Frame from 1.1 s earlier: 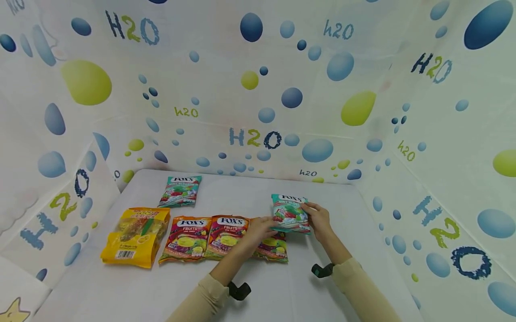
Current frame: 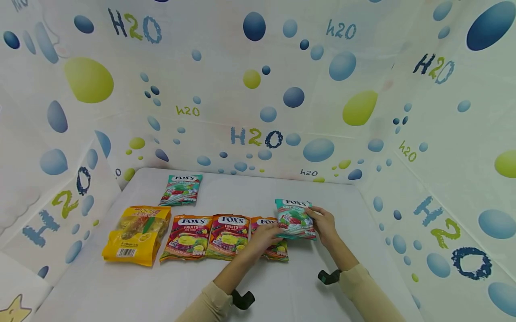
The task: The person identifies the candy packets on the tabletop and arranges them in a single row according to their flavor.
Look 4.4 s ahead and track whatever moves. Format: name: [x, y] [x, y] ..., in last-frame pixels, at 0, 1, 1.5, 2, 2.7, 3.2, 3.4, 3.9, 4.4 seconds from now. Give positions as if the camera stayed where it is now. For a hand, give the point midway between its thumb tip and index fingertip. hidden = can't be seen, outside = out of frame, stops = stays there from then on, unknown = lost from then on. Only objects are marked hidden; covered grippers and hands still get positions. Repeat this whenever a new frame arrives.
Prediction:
teal Fox's mint candy packet: [295, 219] [301, 226] [304, 229] [306, 234] [307, 237] stops
left hand: [276, 226] [282, 235] [284, 238] [287, 242] [289, 246] [290, 249] [290, 249] [287, 246] [283, 242]
right hand: [302, 207] [307, 215] [310, 218] [312, 222] [313, 226] [312, 227] [313, 228] stops

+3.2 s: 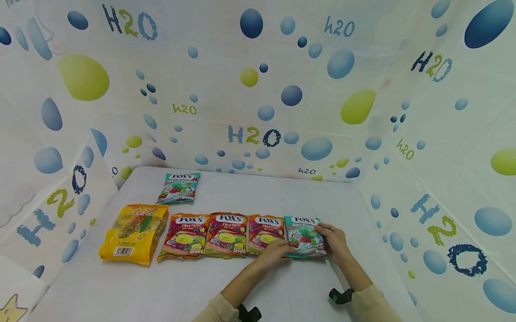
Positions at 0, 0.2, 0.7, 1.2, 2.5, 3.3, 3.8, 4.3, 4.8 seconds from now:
left hand: [288, 247] [287, 247] [285, 245] [281, 240] [244, 218] [232, 211] [225, 208] [215, 204] [201, 202]
right hand: [310, 226] [310, 227] [311, 228] [311, 230] [291, 210] [270, 202] [262, 199] [254, 198] [245, 198]

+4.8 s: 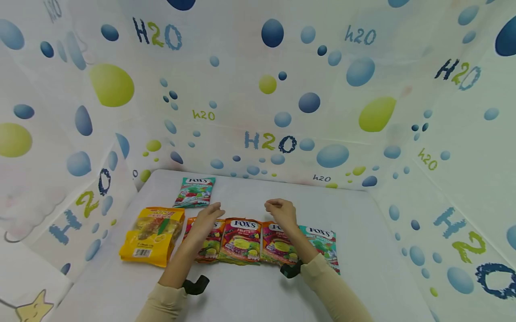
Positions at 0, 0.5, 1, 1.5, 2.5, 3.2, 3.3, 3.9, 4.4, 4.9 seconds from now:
left hand: [216, 206] [210, 204] [205, 203] [197, 200] [180, 195] unknown
right hand: [260, 203] [249, 204] [239, 204] [231, 205] [214, 201] [208, 199] [207, 198] [203, 197] stops

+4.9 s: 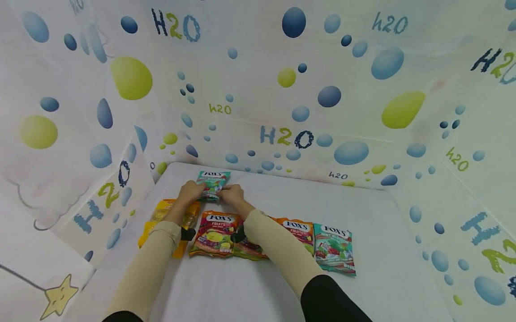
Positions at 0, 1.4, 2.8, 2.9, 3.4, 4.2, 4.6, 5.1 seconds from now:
teal Fox's mint candy packet: [212, 185] [216, 175] [224, 175] [224, 175] [229, 180] [241, 183] [244, 186] [249, 188]
left hand: [194, 186] [197, 175] [201, 173] [202, 173] [207, 177] [218, 181] [221, 183] [226, 186]
right hand: [214, 190] [219, 179] [227, 179] [228, 180] [232, 184] [244, 189] [247, 191] [253, 194]

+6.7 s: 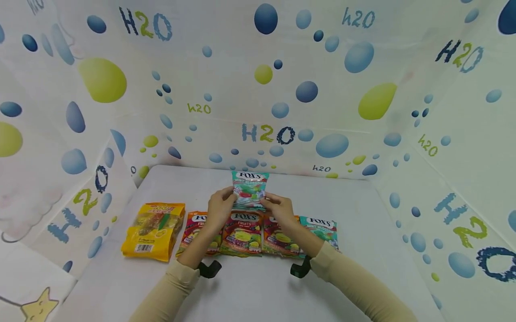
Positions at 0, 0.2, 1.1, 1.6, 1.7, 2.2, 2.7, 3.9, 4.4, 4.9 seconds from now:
teal Fox's mint candy packet: [249, 191] [252, 191] [263, 195] [269, 197] [270, 197] [278, 200] [285, 202] [306, 208] [314, 212] [323, 216]
left hand: [229, 190] [231, 191] [243, 195] [249, 198] [251, 198] [260, 200] [267, 203] [288, 213] [297, 218] [306, 223]
right hand: [256, 196] [258, 197] [269, 201] [276, 204] [277, 204] [285, 206] [292, 209] [313, 217] [321, 220] [331, 225]

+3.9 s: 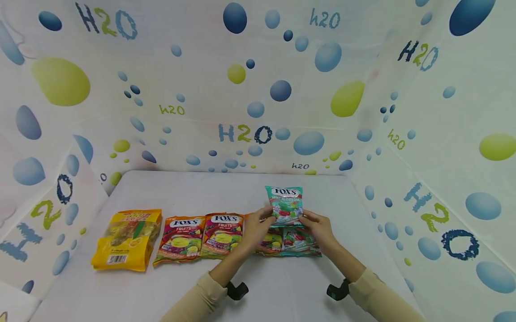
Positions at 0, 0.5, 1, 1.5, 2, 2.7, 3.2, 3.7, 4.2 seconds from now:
teal Fox's mint candy packet: [285, 206] [293, 209] [302, 213] [310, 218] [318, 221] [328, 230] [333, 233] stops
left hand: [268, 212] [276, 216] [286, 220] [294, 226] [303, 230] [316, 240] [320, 244] stops
right hand: [293, 214] [301, 217] [310, 221] [319, 225] [328, 229] [340, 237] [344, 241] stops

